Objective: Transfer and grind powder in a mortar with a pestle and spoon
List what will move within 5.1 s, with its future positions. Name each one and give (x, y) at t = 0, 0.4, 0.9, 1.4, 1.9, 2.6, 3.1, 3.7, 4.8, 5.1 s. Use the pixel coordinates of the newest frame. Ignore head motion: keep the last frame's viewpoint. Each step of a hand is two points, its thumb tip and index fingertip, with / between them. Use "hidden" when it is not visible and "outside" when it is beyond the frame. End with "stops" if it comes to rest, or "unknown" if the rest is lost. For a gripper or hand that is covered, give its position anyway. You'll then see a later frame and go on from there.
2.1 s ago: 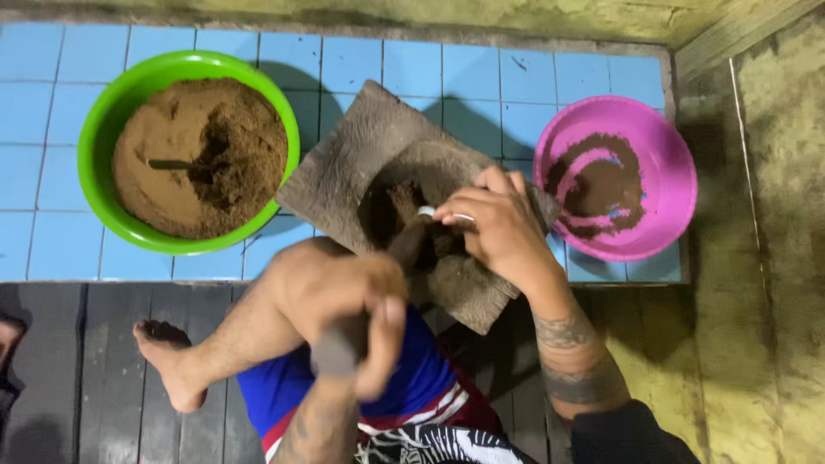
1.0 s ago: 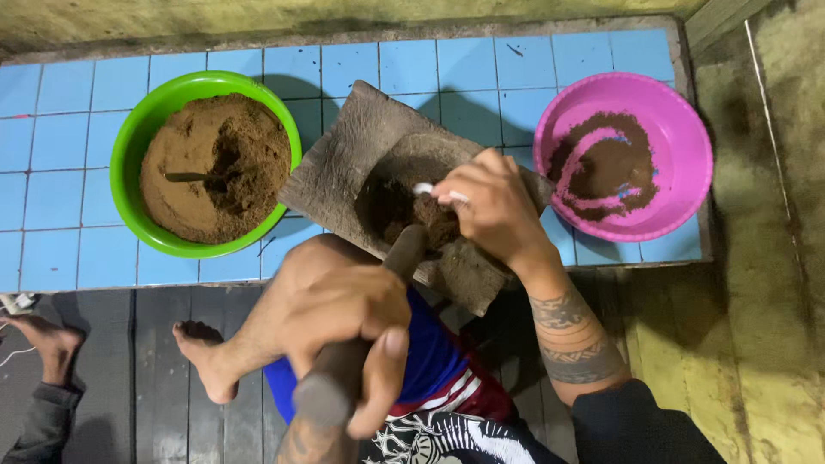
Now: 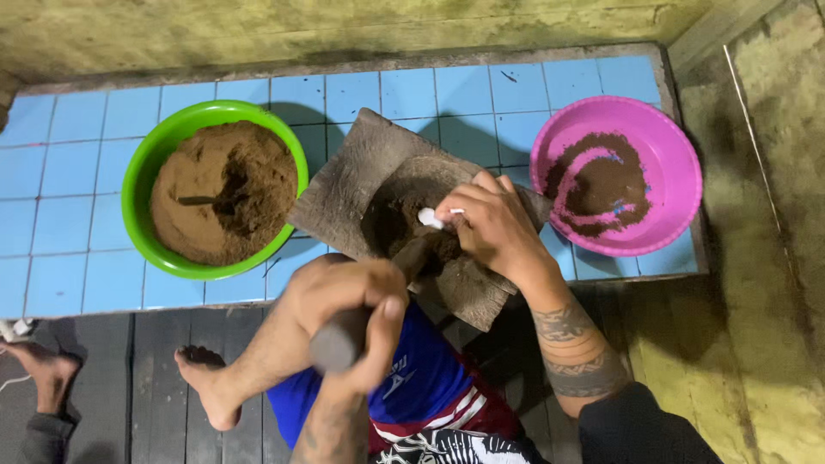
dark wooden pestle: (369, 307) (369, 292) (392, 278) (420, 282) (390, 304) (386, 285) (388, 286) (380, 279) (365, 300) (379, 287)
white plastic spoon: (438, 215) (448, 215) (449, 212) (446, 214) (438, 218) (461, 198) (453, 206) (456, 195) (438, 215) (439, 204)
left hand: (399, 293)/(374, 325) (394, 290)/(382, 317) (422, 252)/(420, 288) (450, 255)/(437, 286) (423, 293)/(403, 325) (412, 266)/(407, 295) (416, 270)/(409, 301) (409, 262)/(398, 287) (387, 293)/(387, 323) (409, 275)/(402, 300)
right hand: (445, 212)/(444, 228) (457, 226)/(455, 229) (456, 222)/(453, 224) (442, 218)/(453, 226) (460, 230)/(434, 228) (458, 194)/(462, 199) (437, 204)/(448, 204) (475, 201)/(453, 198) (441, 215)/(439, 219) (445, 209)/(435, 208)

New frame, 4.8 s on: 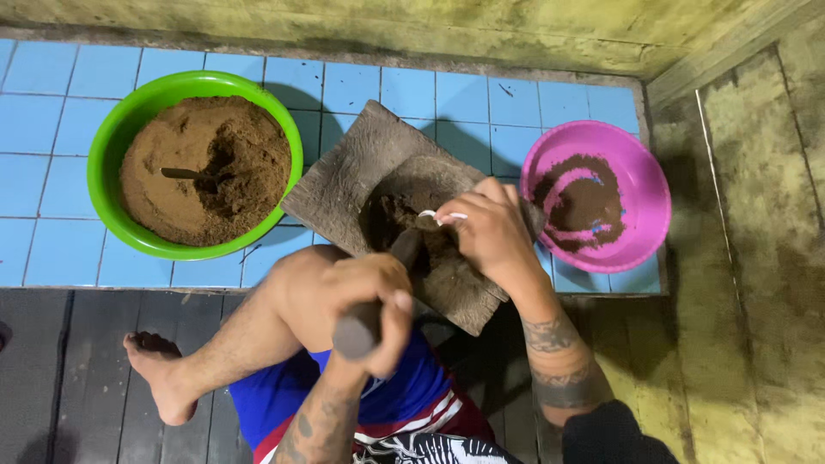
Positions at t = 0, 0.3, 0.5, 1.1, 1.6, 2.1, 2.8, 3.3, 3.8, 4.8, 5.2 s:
dark wooden pestle: (379, 294) (392, 282) (351, 272) (383, 312) (397, 317) (380, 310) (394, 268) (386, 271) (405, 274) (384, 271) (385, 271)
white plastic spoon: (441, 215) (442, 204) (441, 207) (448, 198) (439, 222) (453, 197) (419, 208) (446, 193) (449, 203) (468, 199) (442, 202)
left hand: (405, 287)/(399, 318) (425, 271)/(413, 296) (375, 258)/(373, 285) (413, 299)/(397, 333) (435, 312)/(416, 344) (417, 310)/(393, 340) (418, 261)/(408, 288) (406, 256)/(401, 285) (423, 267)/(409, 294) (416, 265)/(399, 291) (413, 265)/(396, 293)
right hand: (444, 216)/(441, 220) (447, 210)/(437, 209) (455, 223)/(437, 213) (457, 203)/(442, 195) (450, 225)/(431, 229) (458, 200)/(446, 201) (417, 194)/(411, 201) (451, 199)/(445, 199) (454, 206)/(445, 209) (468, 196)/(471, 198) (441, 203)/(432, 202)

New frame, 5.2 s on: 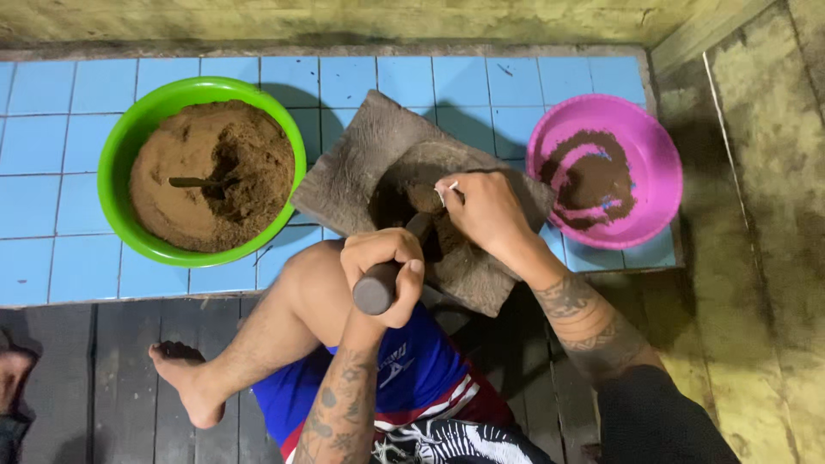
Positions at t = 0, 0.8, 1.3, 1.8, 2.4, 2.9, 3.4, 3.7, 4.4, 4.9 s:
white plastic spoon: (446, 191) (456, 187) (550, 165) (711, 172) (642, 191) (589, 190) (592, 181) (586, 208) (614, 200) (585, 173)
right hand: (445, 192)/(436, 192) (468, 181)/(454, 178) (574, 169)/(560, 158) (725, 177)/(719, 171) (642, 195)/(643, 191) (587, 200)/(592, 189) (595, 190)/(594, 178) (586, 216)/(583, 206) (615, 206)/(618, 198) (578, 183)/(584, 172)

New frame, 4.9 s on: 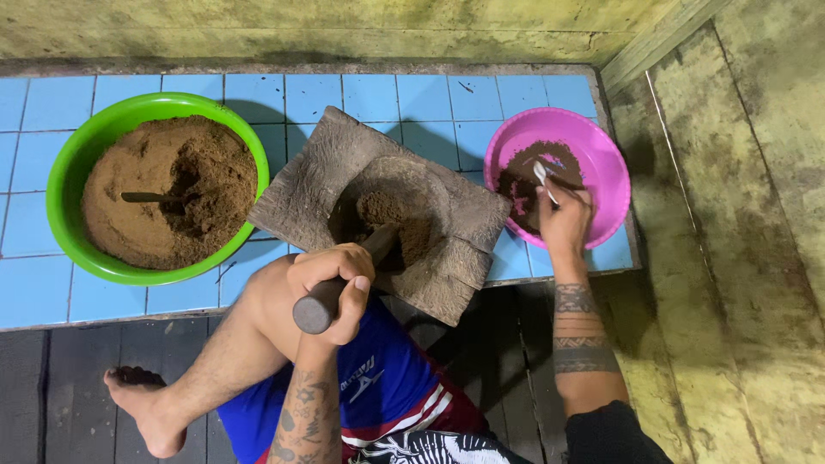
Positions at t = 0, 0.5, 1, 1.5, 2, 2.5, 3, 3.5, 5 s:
dark wooden pestle: (343, 280) (344, 279) (343, 279) (344, 280) (341, 306) (344, 301) (354, 305) (349, 300) (333, 321)
white plastic spoon: (545, 182) (539, 216) (561, 216) (444, 197) (427, 173) (423, 193) (410, 184) (401, 199) (413, 182)
left hand: (366, 270)/(357, 298) (369, 271)/(357, 299) (368, 269)/(355, 297) (367, 273)/(359, 299) (380, 289)/(363, 323) (380, 276)/(363, 317) (398, 282)/(376, 325) (395, 290)/(369, 317) (379, 320)/(373, 355)
right hand: (539, 191)/(545, 181) (547, 230)/(542, 218) (561, 229)/(565, 216) (459, 207)/(465, 197) (436, 170)/(443, 170) (420, 198)/(423, 188) (412, 171)/(423, 173) (400, 205)/(403, 213) (415, 181)/(414, 190)

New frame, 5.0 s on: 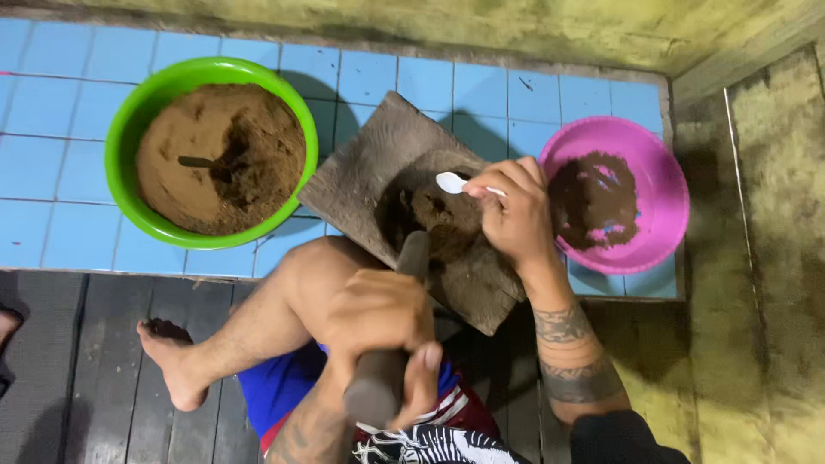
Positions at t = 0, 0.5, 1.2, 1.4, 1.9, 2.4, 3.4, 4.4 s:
dark wooden pestle: (391, 333) (397, 343) (402, 271) (392, 310) (391, 324) (390, 320) (401, 324) (401, 318)
white plastic spoon: (469, 186) (460, 193) (474, 197) (453, 209) (456, 205) (450, 205) (455, 205) (456, 209)
left hand: (442, 343)/(424, 373) (449, 357)/(433, 380) (434, 261)/(418, 290) (432, 297)/(406, 333) (439, 324)/(413, 348) (433, 322)/(402, 346) (442, 338)/(419, 350) (448, 312)/(421, 346)
right hand: (473, 185)/(468, 193) (462, 189)/(460, 195) (485, 190)/(481, 200) (463, 209)/(463, 223) (471, 203)/(459, 213) (475, 211)/(452, 211) (463, 202)/(455, 212) (469, 202)/(454, 211)

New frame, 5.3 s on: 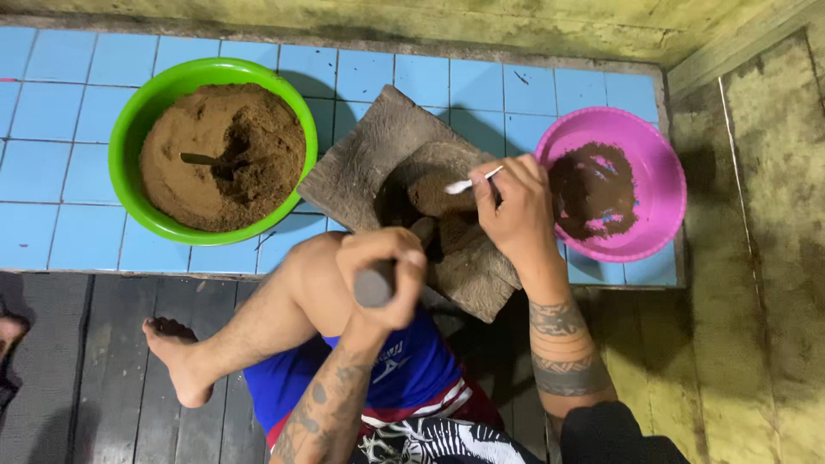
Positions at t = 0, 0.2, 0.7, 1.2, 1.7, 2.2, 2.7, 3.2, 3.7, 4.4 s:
dark wooden pestle: (391, 266) (404, 294) (400, 298) (400, 307) (391, 300) (414, 283) (376, 299) (398, 298) (384, 292) (400, 247)
white plastic spoon: (472, 180) (449, 205) (450, 201) (462, 189) (452, 199) (456, 201) (447, 191) (474, 175) (455, 196) (459, 186)
left hand: (422, 250)/(411, 277) (445, 287)/(415, 307) (441, 295)/(417, 330) (447, 298)/(418, 335) (433, 302)/(408, 316) (457, 281)/(436, 308) (423, 280)/(411, 308) (442, 302)/(420, 324) (419, 310)/(402, 315) (433, 236)/(417, 266)
right hand: (476, 176)/(475, 183) (455, 210)/(448, 218) (448, 200)/(450, 208) (469, 184)/(461, 188) (458, 193)/(452, 200) (458, 198)/(457, 203) (463, 193)/(446, 196) (484, 172)/(473, 178) (469, 198)/(455, 199) (457, 187)/(455, 190)

